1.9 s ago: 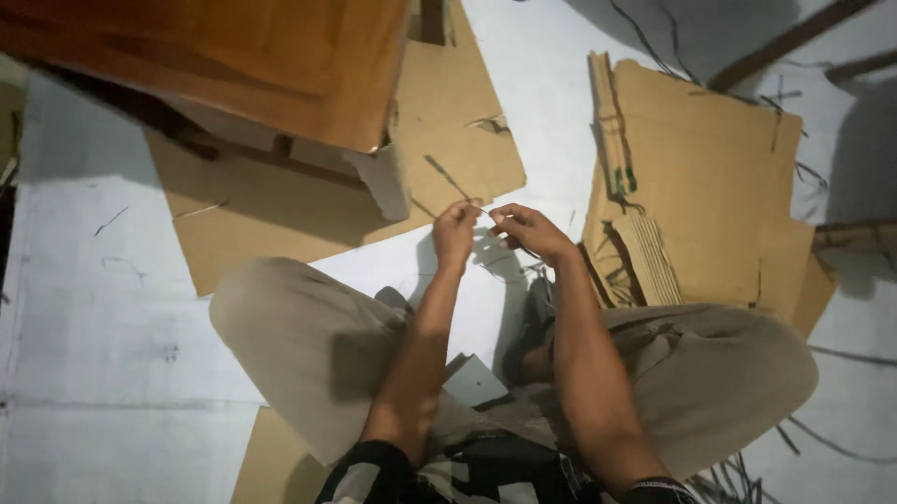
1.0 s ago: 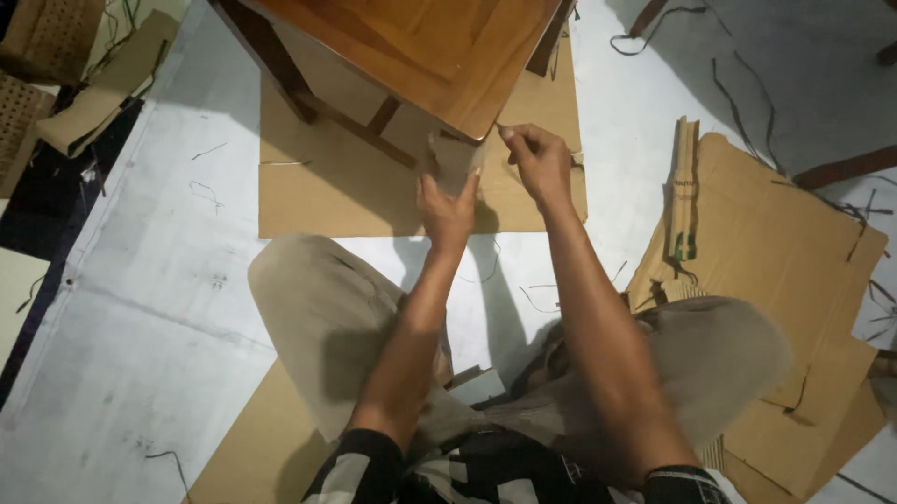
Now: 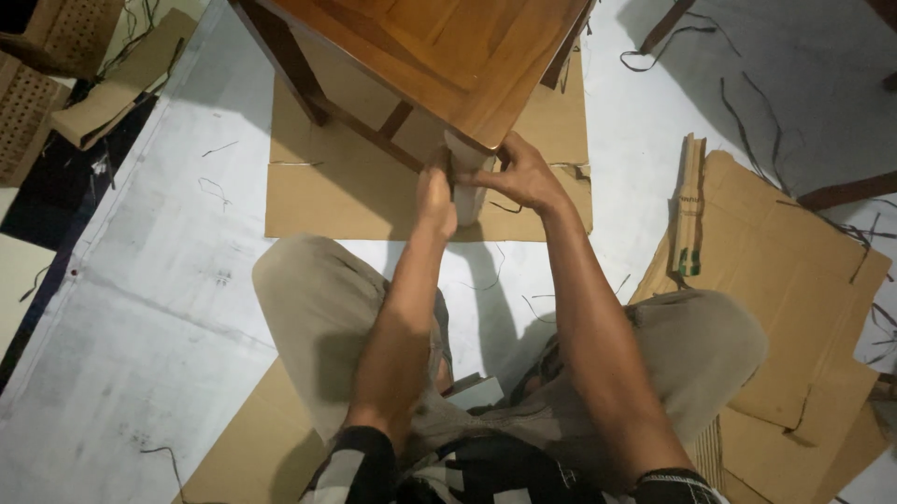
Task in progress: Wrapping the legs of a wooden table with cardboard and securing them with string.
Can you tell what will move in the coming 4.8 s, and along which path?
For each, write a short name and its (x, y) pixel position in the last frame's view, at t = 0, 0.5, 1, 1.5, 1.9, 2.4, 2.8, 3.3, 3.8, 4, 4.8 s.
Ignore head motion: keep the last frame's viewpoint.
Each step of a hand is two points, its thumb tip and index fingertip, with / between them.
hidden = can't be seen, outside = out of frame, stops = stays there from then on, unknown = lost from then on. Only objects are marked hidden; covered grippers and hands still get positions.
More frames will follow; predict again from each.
left hand: (439, 147)/(436, 147) (434, 156)/(439, 155) (460, 180)/(464, 179) (474, 186)/(470, 189) (487, 201)/(483, 200) (464, 191)/(468, 189) (464, 185)/(462, 184) (472, 187)/(472, 189) (484, 188)/(480, 186) (473, 182)/(468, 178) (476, 182)/(475, 181)
right hand: (466, 182)/(484, 155) (468, 169)/(491, 146) (476, 170)/(498, 155) (485, 181)/(484, 181) (479, 180)/(478, 178) (477, 186)/(479, 179) (478, 196)/(480, 185) (485, 196)/(479, 176) (483, 194)/(482, 183) (484, 190)/(485, 185) (489, 183)/(484, 178)

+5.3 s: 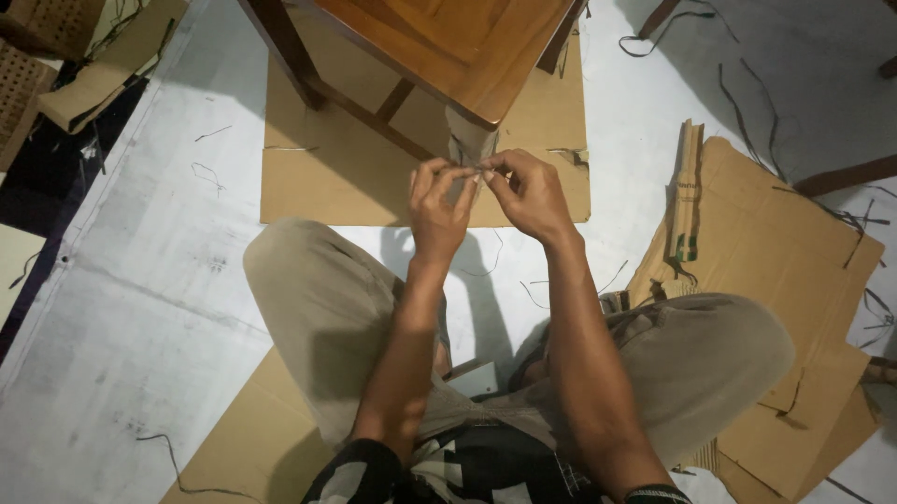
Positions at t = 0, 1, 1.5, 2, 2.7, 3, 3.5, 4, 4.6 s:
left hand: (476, 180)/(470, 176) (440, 164)/(443, 165) (461, 179)/(459, 177) (461, 168)/(463, 172) (465, 166)/(465, 169) (470, 168)/(470, 169) (469, 176)/(470, 173) (469, 167)/(463, 164) (469, 147)/(464, 148)
right hand: (492, 179)/(486, 169) (505, 153)/(502, 151) (489, 171)/(484, 164) (470, 174)/(469, 164) (476, 168)/(478, 165) (473, 167)/(479, 163) (473, 174)/(470, 162) (474, 173)/(473, 163) (475, 180)/(477, 176)

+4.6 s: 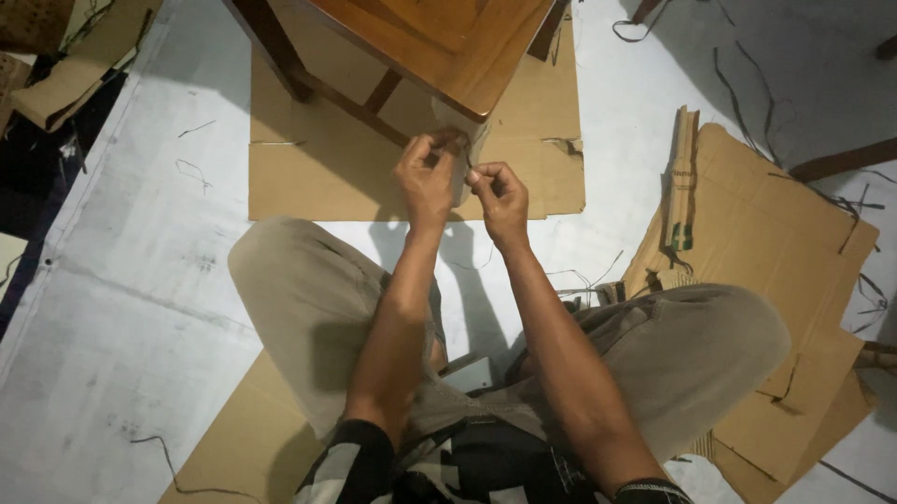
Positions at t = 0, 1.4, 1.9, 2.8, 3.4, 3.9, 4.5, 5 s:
black plastic string: hidden hidden hidden (601, 299) (576, 243) (549, 229) (521, 152) (498, 161)
left hand: (463, 141)/(458, 142) (489, 225)/(483, 226) (537, 276)/(536, 277) (552, 282)/(551, 284) (564, 210)/(563, 234) (546, 237)/(547, 239) (460, 202)/(462, 206) (443, 146)/(448, 119)
right hand: (469, 174)/(472, 170) (500, 222)/(499, 218) (597, 262)/(599, 258) (593, 288)/(589, 285) (549, 243)/(544, 241) (557, 242)/(549, 244) (526, 174)/(524, 160) (502, 152)/(492, 154)

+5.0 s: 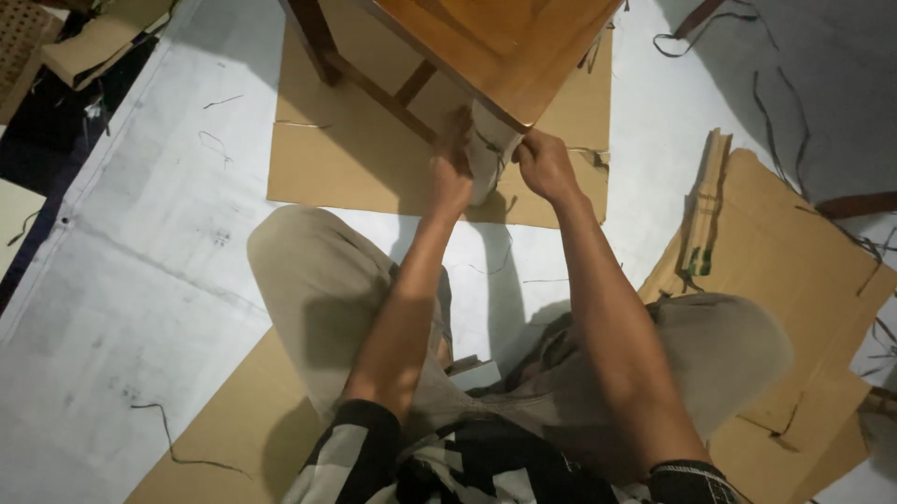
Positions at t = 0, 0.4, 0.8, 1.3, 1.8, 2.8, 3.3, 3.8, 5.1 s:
black plastic string: (516, 157) (506, 154) (506, 159) (505, 167) (511, 161) (499, 181) (496, 187) (494, 180) (487, 170)
left hand: (464, 137)/(471, 110) (463, 149)/(472, 121) (457, 164)/(454, 183) (477, 172)/(477, 176) (486, 173)/(485, 179) (495, 190)/(492, 189) (502, 199)/(492, 187) (496, 209)/(486, 195) (482, 175)/(483, 181)
right hand: (520, 149)/(510, 149) (519, 149)/(511, 154) (525, 148)/(521, 144) (515, 168)/(513, 168) (521, 167)/(518, 171) (502, 183)/(501, 184) (500, 182)/(497, 182) (489, 191)/(495, 182) (495, 185)/(491, 183)

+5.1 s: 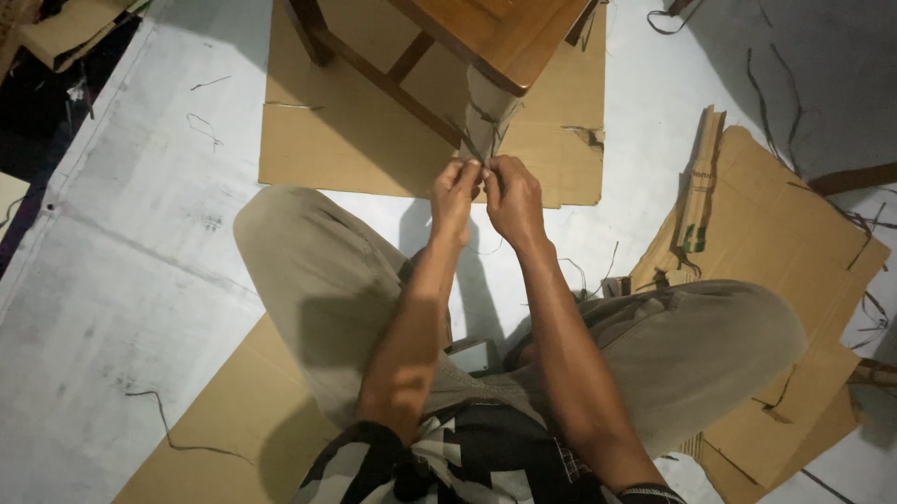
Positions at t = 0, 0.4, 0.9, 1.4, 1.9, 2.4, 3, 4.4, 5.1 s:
left hand: (477, 162)/(478, 168) (480, 162)/(476, 167) (480, 181)/(478, 174) (472, 171)/(466, 178) (463, 164)/(458, 173) (470, 175)/(464, 184) (492, 178)/(488, 182) (483, 154)/(482, 158) (484, 161)/(480, 155)
right hand: (490, 173)/(486, 170) (492, 172)/(491, 163) (495, 179)/(490, 170) (506, 169)/(505, 162) (522, 157)/(523, 151) (518, 163)/(512, 155) (491, 169)/(488, 156) stops

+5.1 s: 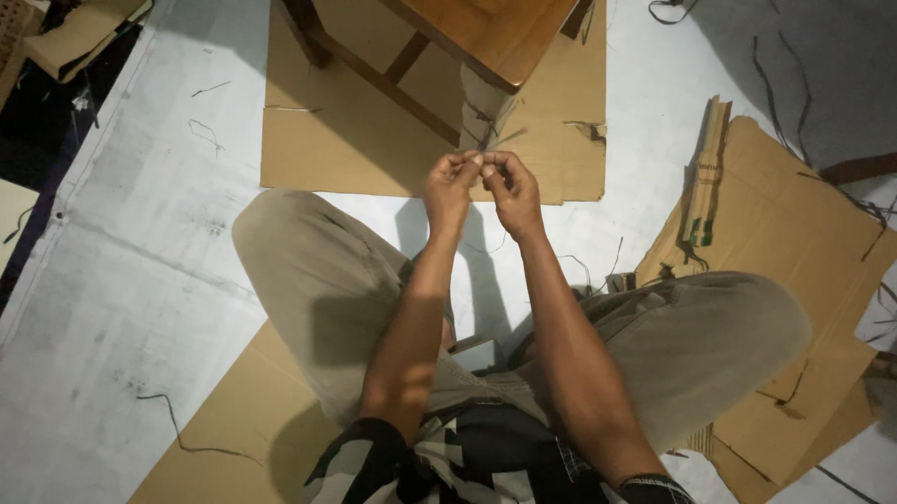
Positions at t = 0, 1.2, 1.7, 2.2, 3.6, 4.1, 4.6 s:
black plastic string: hidden hidden hidden hidden (604, 260) (588, 219) (554, 208)
left hand: (480, 161)/(476, 156) (481, 145)/(479, 139) (479, 159)/(468, 148) (508, 214)/(507, 210) (586, 261)/(587, 257) (577, 208)/(576, 207) (527, 202)/(526, 195)
right hand: (487, 170)/(482, 159) (481, 177)/(483, 176) (488, 198)/(492, 187) (513, 217)/(511, 212) (607, 252)/(607, 256) (606, 223)/(596, 221) (564, 205)/(559, 210)

